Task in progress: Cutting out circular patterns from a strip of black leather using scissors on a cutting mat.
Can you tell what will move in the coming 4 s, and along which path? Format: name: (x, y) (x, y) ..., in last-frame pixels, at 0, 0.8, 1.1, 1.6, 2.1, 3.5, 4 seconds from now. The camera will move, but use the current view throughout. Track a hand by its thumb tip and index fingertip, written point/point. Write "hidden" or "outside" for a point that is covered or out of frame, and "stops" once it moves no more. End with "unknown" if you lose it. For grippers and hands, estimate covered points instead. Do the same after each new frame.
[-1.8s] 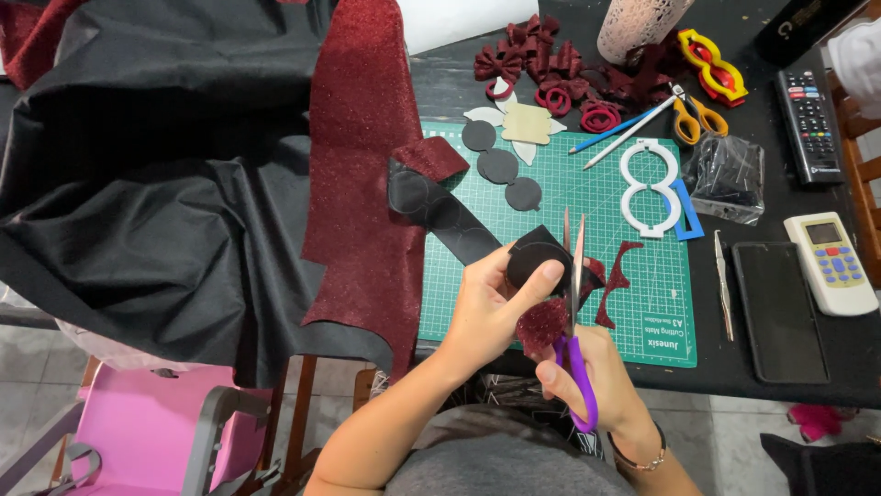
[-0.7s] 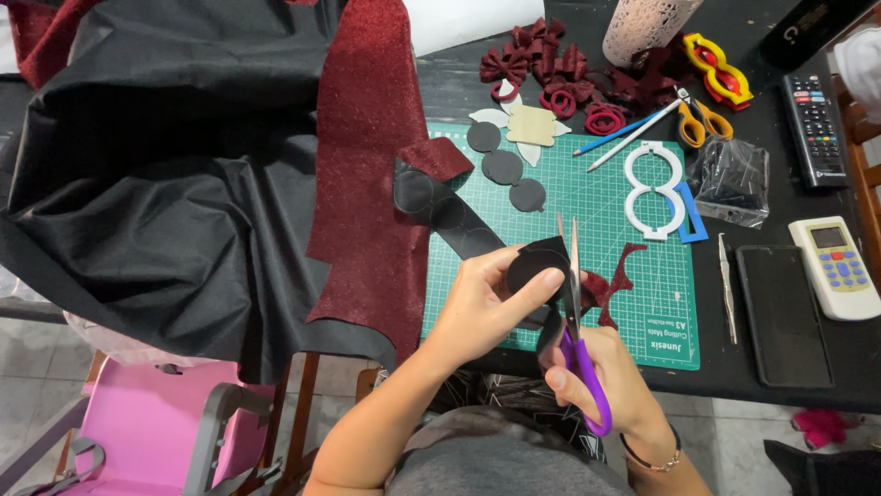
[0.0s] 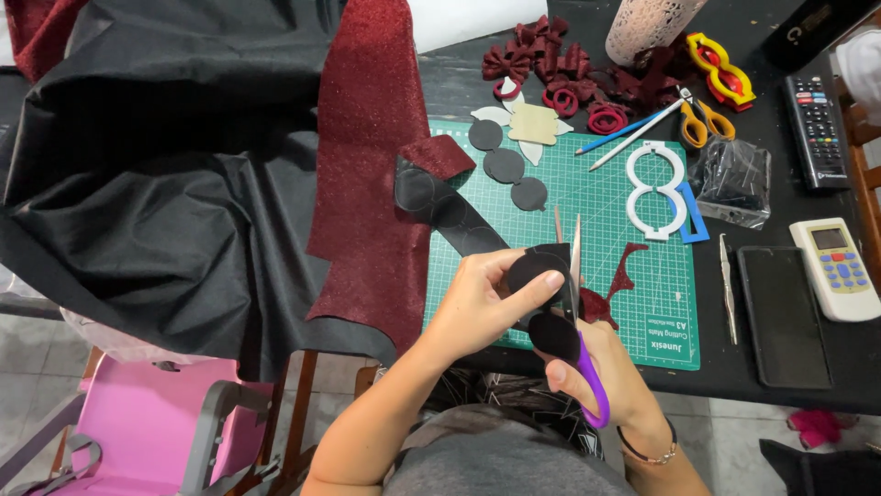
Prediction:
left hand: (555, 277)/(555, 291) (549, 281)/(542, 295) (549, 283)/(536, 302) (548, 285)/(541, 301) (548, 279)/(543, 301) (545, 283)/(507, 306) (546, 287)/(504, 307)
right hand: (550, 366)/(553, 370) (548, 368)/(555, 366) (549, 370)/(557, 366) (548, 372)/(565, 375) (551, 373)/(564, 366) (554, 377)/(571, 377) (564, 382)/(584, 384)

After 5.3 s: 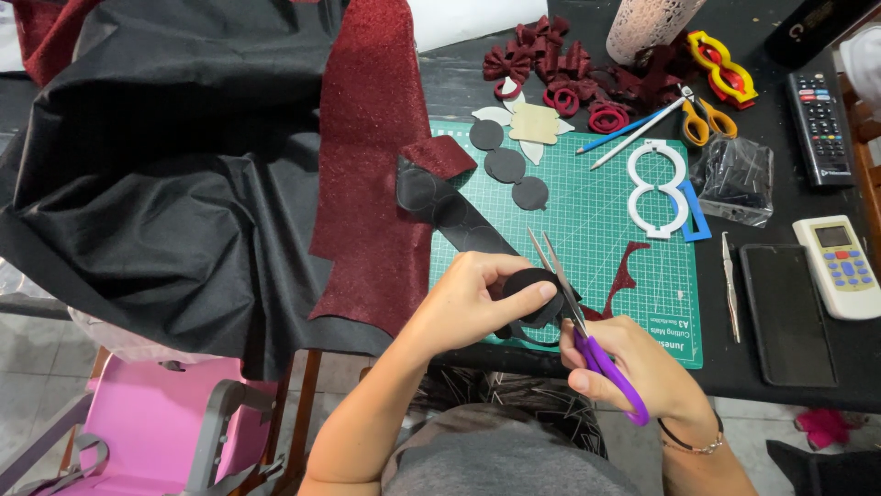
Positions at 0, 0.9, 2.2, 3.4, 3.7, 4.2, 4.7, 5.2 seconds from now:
purple-handled scissors: (580, 328) (566, 323) (649, 319) (566, 375) (657, 299) (637, 278) (658, 271) (587, 379)
black leather strip with traced circles: (464, 226) (464, 226) (464, 226) (498, 240) (499, 241) (509, 243) (507, 237) (512, 223)
black leather double-circle cutout: (533, 292) (557, 300) (495, 135) stops
left hand: (548, 287)/(526, 311) (556, 279)/(556, 292) (525, 201)/(519, 171) (532, 285)/(564, 275) (522, 268)/(569, 259) (539, 311)/(533, 274) (539, 307)/(536, 263) (538, 280)/(528, 248)
right hand: (568, 377)/(588, 373) (539, 355)/(539, 390) (596, 342)/(607, 356) (525, 366)/(541, 370) (581, 313)/(601, 313) (567, 308)/(599, 315) (580, 290)/(603, 306) (584, 429)/(589, 419)

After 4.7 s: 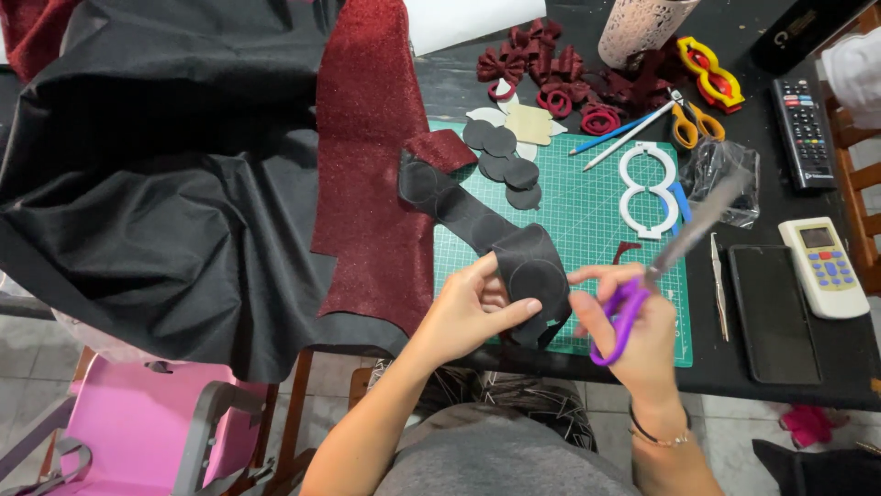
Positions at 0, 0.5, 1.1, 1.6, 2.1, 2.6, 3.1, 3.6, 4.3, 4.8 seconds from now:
purple-handled scissors: (652, 273) (582, 380) (561, 343) (560, 343) (561, 343) (559, 342) (563, 341) stops
black leather strip with traced circles: (504, 238) (509, 224) (511, 222) (506, 221) (507, 221) (509, 220) (501, 234) (498, 251) (498, 250) (496, 244)
left hand: (535, 309)/(532, 265) (534, 281)/(525, 250) (540, 291)/(500, 269) (539, 294)/(505, 267) (540, 296)/(503, 269) (537, 282)/(531, 240) (551, 295)/(525, 244) (565, 297)/(549, 292) (566, 299)/(547, 297) (554, 299)/(528, 261)
right hand: (576, 292)/(599, 308) (579, 430)/(584, 421) (543, 386)/(552, 373) (543, 385)/(559, 380) (544, 388)/(561, 385) (541, 388)/(559, 385) (546, 383)/(544, 373) (539, 374)/(525, 382) (544, 375)/(528, 380) (546, 380)/(542, 378)

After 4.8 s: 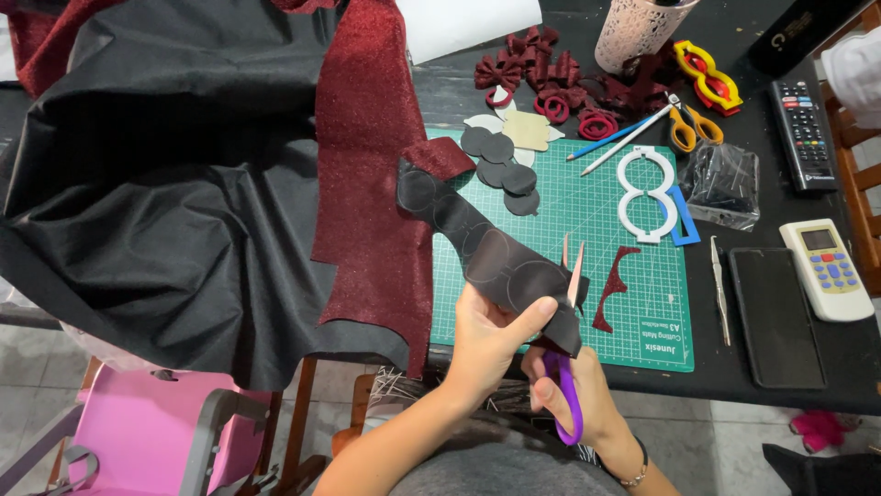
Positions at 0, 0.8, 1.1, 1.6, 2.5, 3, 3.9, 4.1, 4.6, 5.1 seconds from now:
black leather strip with traced circles: (489, 251) (488, 244) (492, 240) (495, 236) (497, 232) (510, 233) (507, 235) (510, 235) stops
left hand: (548, 304)/(523, 267) (548, 299)/(516, 265) (547, 298)/(518, 257) (550, 298)/(518, 251) (543, 297)/(521, 243) (544, 302)/(522, 244) (535, 299)/(520, 243) (536, 304)/(523, 240) (535, 307)/(524, 243) (529, 311)/(524, 238)
right hand: (541, 386)/(539, 383) (547, 382)/(549, 385) (549, 388)/(553, 390) (552, 385)/(542, 381) (550, 389)/(559, 391) (551, 392)/(550, 386) (550, 398)/(559, 401) (550, 401)/(553, 390) (550, 394)/(555, 390) (553, 401)/(560, 399)

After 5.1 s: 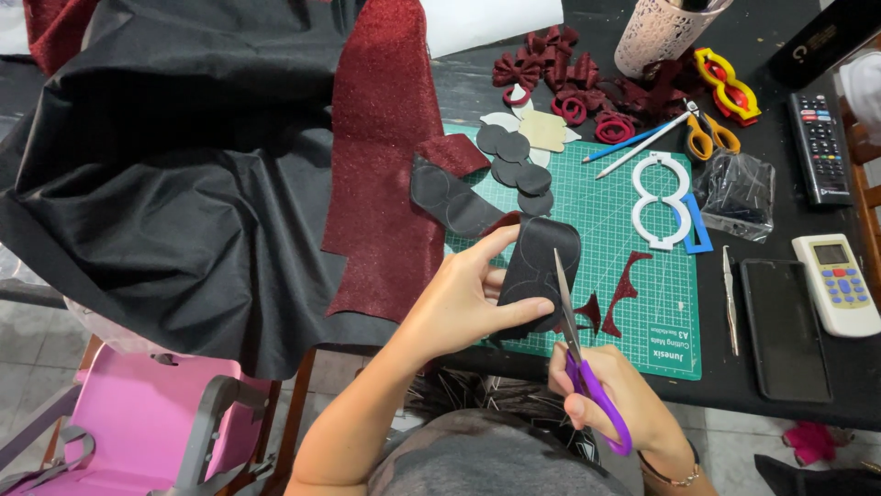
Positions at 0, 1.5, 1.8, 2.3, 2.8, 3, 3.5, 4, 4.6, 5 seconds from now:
purple-handled scissors: (574, 353) (578, 353) (582, 357) (585, 360) (589, 364) (590, 363) (588, 352) (578, 352) stops
black leather strip with traced circles: (534, 233) (542, 242) (546, 246) (550, 249) (556, 252) (557, 252) (550, 238) (548, 231) stops
left hand: (546, 308)/(543, 235) (545, 319)/(550, 249) (544, 324)/(552, 257) (544, 330)/(552, 258) (544, 336)/(560, 261) (542, 336)/(558, 259) (549, 305)/(548, 246) (551, 296)/(540, 244) (556, 307)/(533, 237) (556, 306)/(534, 238)
right hand: (567, 399)/(570, 397) (581, 408)/(590, 398) (585, 412)/(596, 403) (587, 419)/(607, 407) (588, 422)/(610, 408) (590, 423)/(610, 408) (577, 403)/(593, 404) (545, 392)/(567, 396) (540, 385)/(549, 392) (538, 383)/(550, 393)

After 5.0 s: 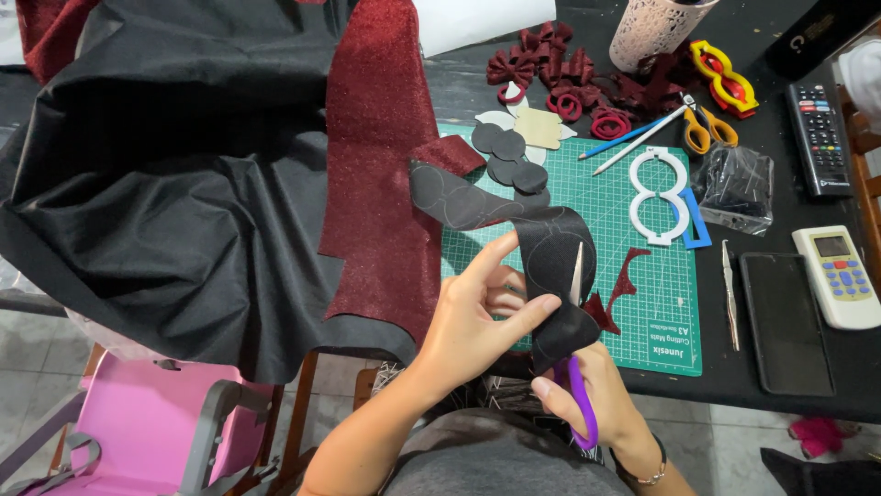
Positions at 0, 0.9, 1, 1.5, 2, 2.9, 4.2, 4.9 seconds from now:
black leather strip with traced circles: (540, 225) (544, 221) (542, 216) (508, 259) (508, 270) (505, 256) (511, 249) (509, 246)
left hand: (551, 305)/(528, 237) (558, 270)/(546, 250) (559, 268)/(553, 219) (561, 291)/(520, 222) (563, 299)/(522, 236) (562, 289)/(522, 233) (559, 292)/(524, 256) (550, 296)/(515, 261)
right hand: (536, 383)/(548, 392) (536, 382)/(562, 411) (540, 383)/(556, 408) (532, 374)/(546, 367) (536, 375)/(535, 365) (539, 379)/(548, 363) (543, 374)/(540, 373) (543, 379)/(557, 406)

